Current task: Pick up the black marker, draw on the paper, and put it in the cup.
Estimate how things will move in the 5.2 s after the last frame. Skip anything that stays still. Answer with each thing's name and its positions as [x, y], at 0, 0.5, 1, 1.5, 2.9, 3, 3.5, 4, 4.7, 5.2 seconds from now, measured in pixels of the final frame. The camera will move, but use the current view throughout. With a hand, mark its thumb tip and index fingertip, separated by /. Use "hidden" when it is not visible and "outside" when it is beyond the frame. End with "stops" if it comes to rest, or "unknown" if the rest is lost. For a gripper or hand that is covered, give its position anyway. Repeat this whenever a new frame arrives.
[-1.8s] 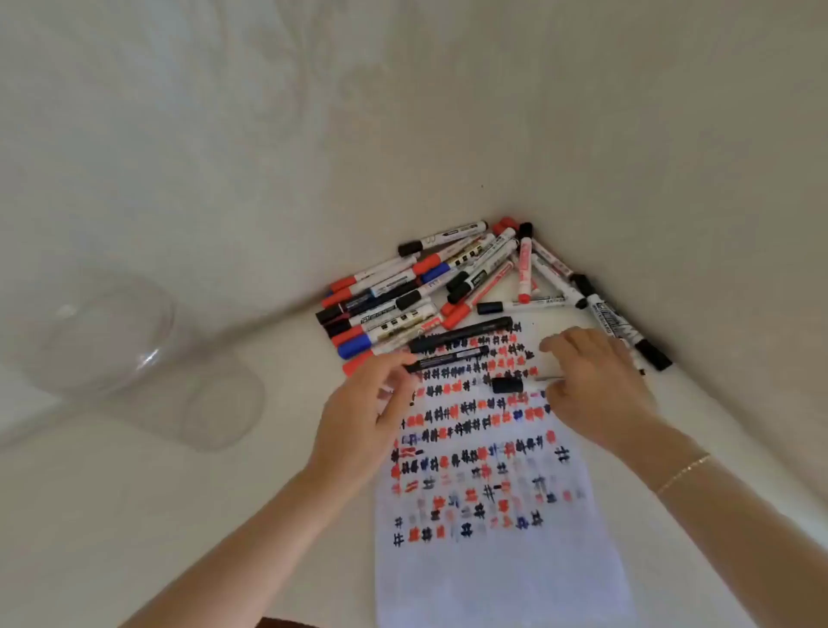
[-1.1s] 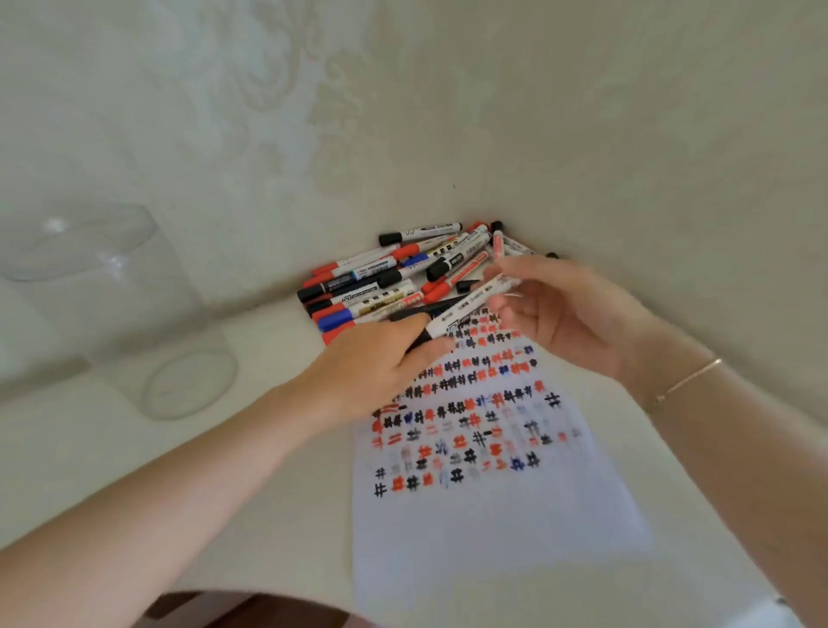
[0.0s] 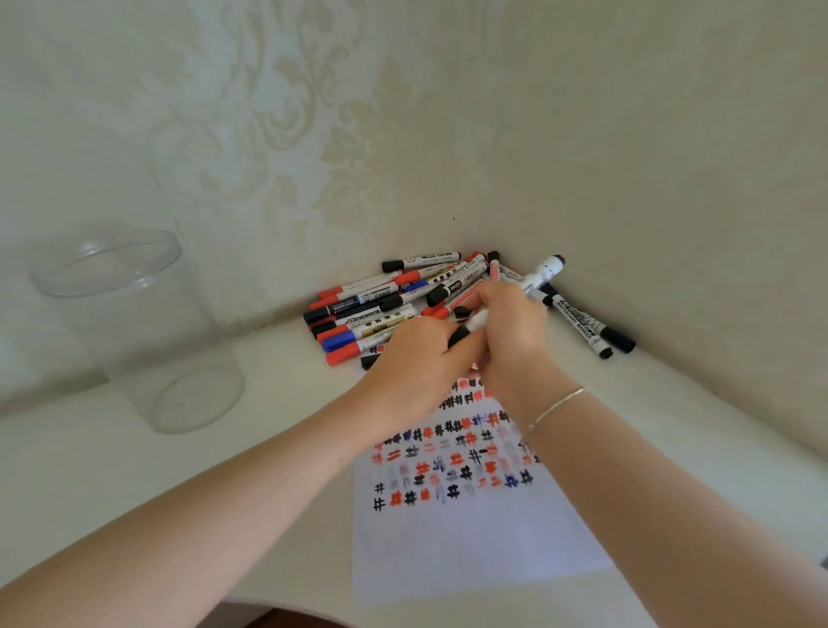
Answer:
white marker with black cap: [508, 299] [559, 314] [578, 340] [600, 351] [590, 371] [591, 372] [588, 370] [557, 334] [514, 335] [455, 295]
white paper with hash marks: [466, 458] [469, 451] [486, 418] [481, 419] [464, 407] stops
left hand: [494, 330]/[476, 371] [456, 435]/[449, 386] [462, 422]/[449, 353] [495, 394]/[481, 337] [490, 390]/[476, 333] [491, 391]/[477, 333] [490, 389]/[475, 340] [477, 364]/[467, 363] [490, 347]/[476, 353] [426, 284]/[421, 313]
right hand: [476, 310]/[486, 301] [511, 314]/[526, 319] [516, 328]/[546, 347] [526, 339]/[559, 361] [549, 389]/[564, 399] [546, 389]/[556, 397] [545, 390]/[558, 397] [512, 322]/[518, 331] [503, 315]/[501, 338] [432, 275]/[434, 298]

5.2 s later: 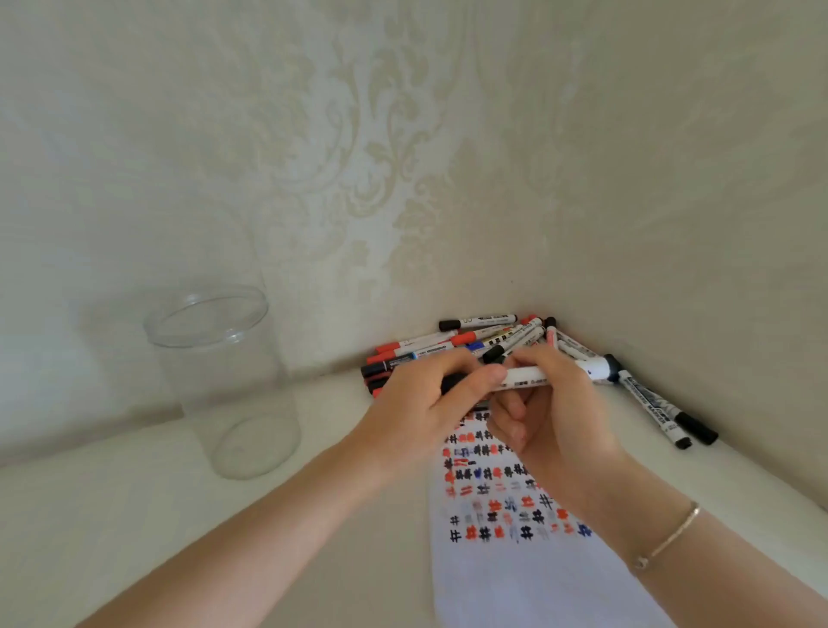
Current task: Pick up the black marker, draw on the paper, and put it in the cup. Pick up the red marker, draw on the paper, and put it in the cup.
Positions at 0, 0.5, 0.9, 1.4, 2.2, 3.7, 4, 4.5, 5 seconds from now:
white marker with black cap: [530, 377] [155, 216] [238, 334] [255, 393] [261, 375] stops
white marker with red cap: [424, 402] [424, 402] [424, 402] [397, 384] [440, 352] [516, 342] [521, 346] [578, 370] [685, 431]
left hand: [504, 365]/[494, 392] [100, 157]/[105, 153] [220, 300]/[226, 294] [251, 352]/[246, 356] [419, 369]/[406, 367] [500, 362]/[496, 388] [508, 365]/[484, 414] [507, 442]/[475, 437] [601, 463]/[561, 456]
right hand: [504, 351]/[508, 377] [393, 391]/[383, 367] [410, 408]/[397, 390] [348, 387]/[338, 369] [463, 325]/[476, 318] [473, 352]/[485, 356] [478, 357]/[493, 356] [535, 358]/[552, 378] [624, 427]/[654, 443]

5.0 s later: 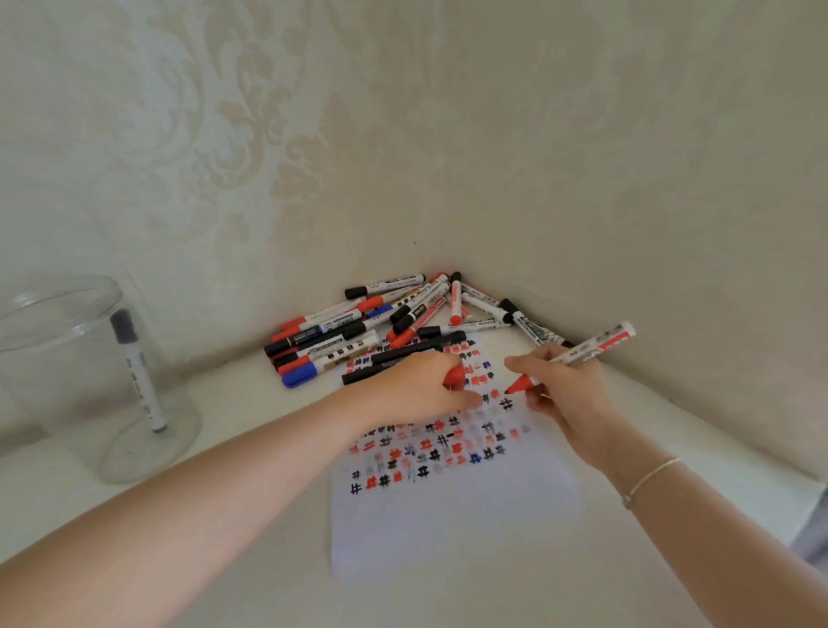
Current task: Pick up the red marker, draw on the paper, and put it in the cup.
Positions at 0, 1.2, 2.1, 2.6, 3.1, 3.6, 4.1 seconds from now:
white marker with red cap: [572, 357] [552, 385] [570, 343] [534, 341] [464, 333] [385, 333] [264, 250]
left hand: [489, 397]/[455, 398] [510, 423]/[467, 408] [491, 378]/[468, 385] [476, 375]/[472, 374] [444, 343]/[444, 369] [364, 303]/[351, 359] [225, 206]/[213, 216]
right hand: [506, 361]/[529, 370] [520, 401]/[540, 405] [512, 328]/[521, 341] [485, 335]/[489, 339] [489, 294]/[488, 326] [421, 302]/[442, 330] [320, 255]/[319, 282]

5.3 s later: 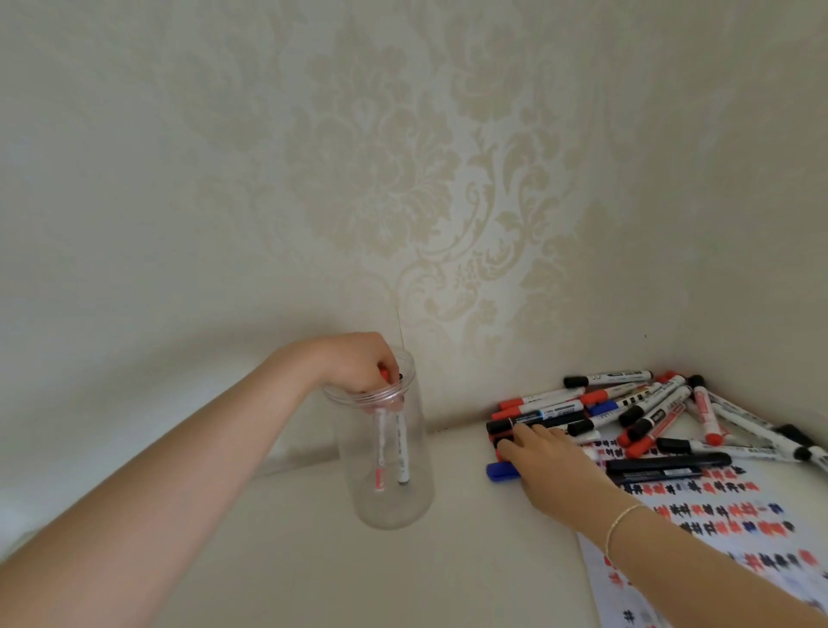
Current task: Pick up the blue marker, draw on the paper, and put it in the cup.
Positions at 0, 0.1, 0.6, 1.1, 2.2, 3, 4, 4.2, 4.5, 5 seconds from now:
white marker with red cap: [382, 434] [385, 447] stops
white and gold marker with blue cap: [537, 464] [529, 460] [502, 420] [645, 423] [792, 438] [653, 479] [738, 501] [733, 487] [790, 500] outside
left hand: [402, 405]/[386, 403] [400, 414]/[389, 415] [433, 297]/[419, 312] [626, 449]/[592, 464] [785, 481]/[771, 530] [644, 484]/[627, 482] [520, 440]/[509, 450] [564, 462]/[540, 468] [671, 500]/[653, 519] outside/[794, 585]
right hand: [521, 458]/[496, 437] [515, 489]/[495, 457] [493, 426]/[481, 408] [619, 408]/[624, 415] [729, 437]/[750, 438] [650, 487]/[669, 496] [713, 491]/[712, 467] [707, 482]/[716, 463] [760, 467]/[743, 445] outside

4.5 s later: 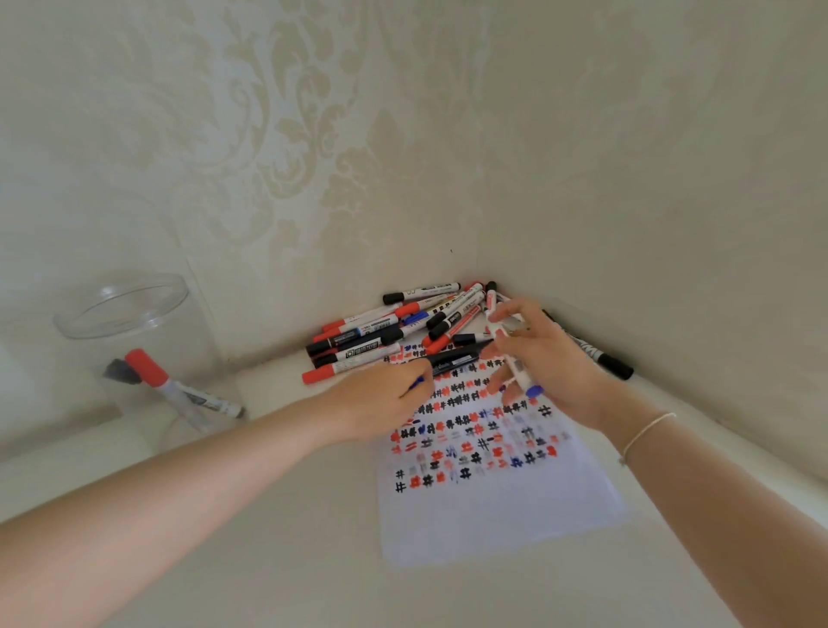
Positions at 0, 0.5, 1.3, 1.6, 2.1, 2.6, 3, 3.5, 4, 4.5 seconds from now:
white and gold marker with blue cap: [514, 360] [622, 372] [603, 396] [608, 395] [602, 397] [612, 393] [608, 340] [525, 343] [444, 346] [405, 357]
left hand: [437, 378]/[427, 397] [546, 412]/[516, 421] [559, 428]/[512, 422] [559, 429]/[510, 422] [558, 429]/[512, 424] [559, 429]/[513, 425] [496, 402]/[515, 363] [482, 386]/[499, 352] [430, 339]/[430, 349] [405, 305]/[382, 353]
right hand: [494, 339]/[484, 324] [586, 340]/[563, 360] [558, 408]/[584, 417] [564, 412]/[586, 421] [560, 413]/[585, 418] [562, 403]/[587, 412] [561, 324]/[566, 336] [483, 333]/[499, 348] [463, 309]/[472, 332] [372, 357]/[390, 363]

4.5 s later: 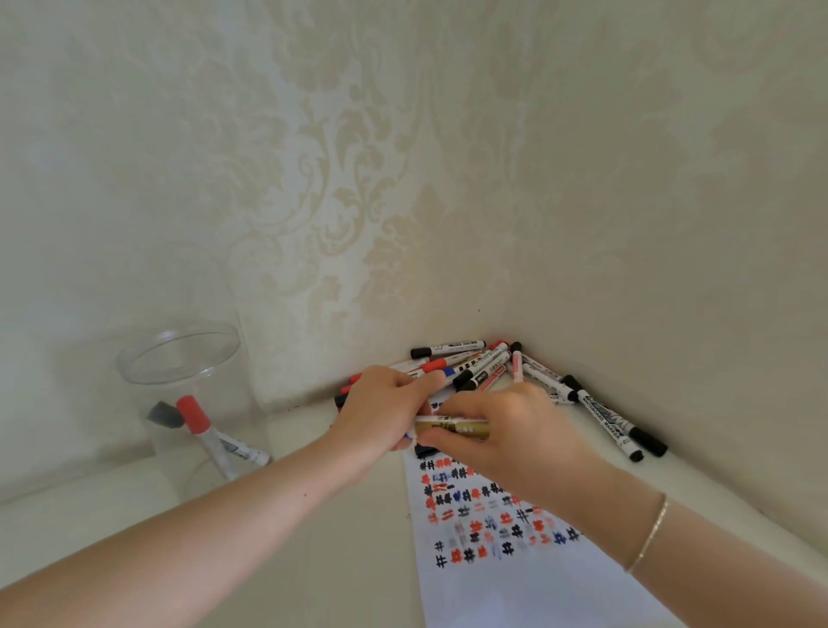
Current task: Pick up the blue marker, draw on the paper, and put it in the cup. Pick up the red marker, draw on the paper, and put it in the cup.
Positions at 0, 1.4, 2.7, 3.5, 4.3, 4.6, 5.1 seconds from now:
white and gold marker with blue cap: [453, 426] [203, 354] [233, 428] stops
white marker with red cap: [379, 418] [379, 418] [515, 373] [499, 475] [504, 493] stops
left hand: [447, 370]/[427, 418] [214, 320]/[202, 308] [514, 406]/[527, 437] [434, 532]/[398, 490] [438, 543]/[407, 500] [438, 546]/[405, 502] [439, 547]/[408, 509]
right hand: [422, 425]/[433, 429] [373, 411]/[363, 404] [461, 392]/[490, 414] [433, 497]/[456, 505] [451, 522]/[462, 536] [455, 521]/[472, 534] [451, 523]/[464, 538]

